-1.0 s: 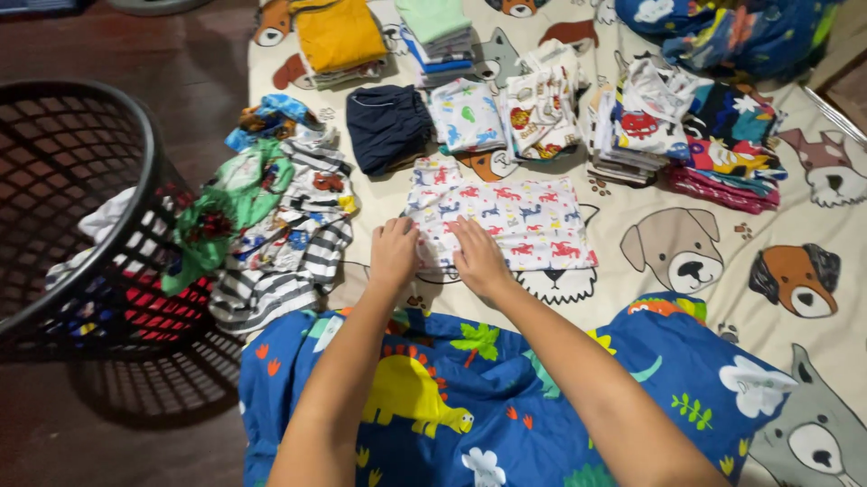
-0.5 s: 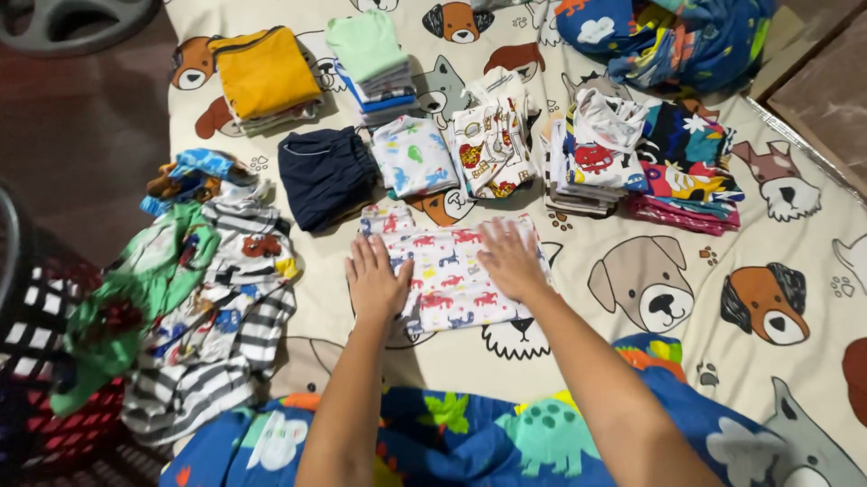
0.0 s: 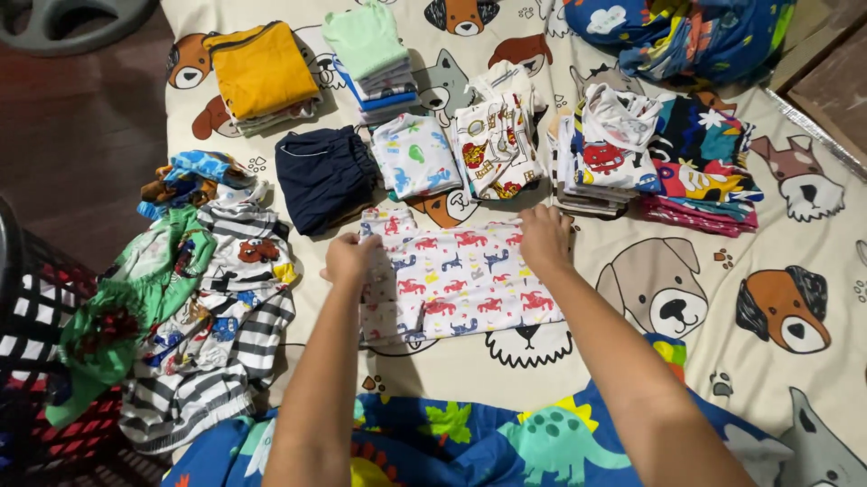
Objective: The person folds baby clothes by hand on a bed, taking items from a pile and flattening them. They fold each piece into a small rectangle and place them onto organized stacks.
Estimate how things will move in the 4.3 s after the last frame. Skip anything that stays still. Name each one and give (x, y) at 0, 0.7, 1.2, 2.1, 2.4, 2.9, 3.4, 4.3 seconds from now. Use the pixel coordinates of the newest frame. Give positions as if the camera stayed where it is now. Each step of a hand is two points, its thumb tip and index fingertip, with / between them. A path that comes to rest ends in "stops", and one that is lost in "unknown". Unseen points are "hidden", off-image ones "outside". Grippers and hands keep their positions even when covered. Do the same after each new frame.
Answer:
white dinosaur-print baby shirt: (458, 277) (461, 297) (468, 290) (467, 297) (438, 297) (409, 299) (415, 292) (404, 268)
left hand: (376, 240)/(365, 247) (362, 306)/(365, 302) (407, 294)/(405, 268) (507, 329)/(485, 283) (423, 244)/(441, 255) (384, 283)/(373, 280) (431, 304)/(408, 266) (386, 238)/(407, 241)
right hand: (526, 228)/(521, 213) (564, 279)/(556, 276) (440, 306)/(438, 272) (541, 280)/(556, 275) (477, 263)/(483, 250) (440, 291)/(420, 270) (431, 289)/(429, 257) (421, 318)/(416, 287)

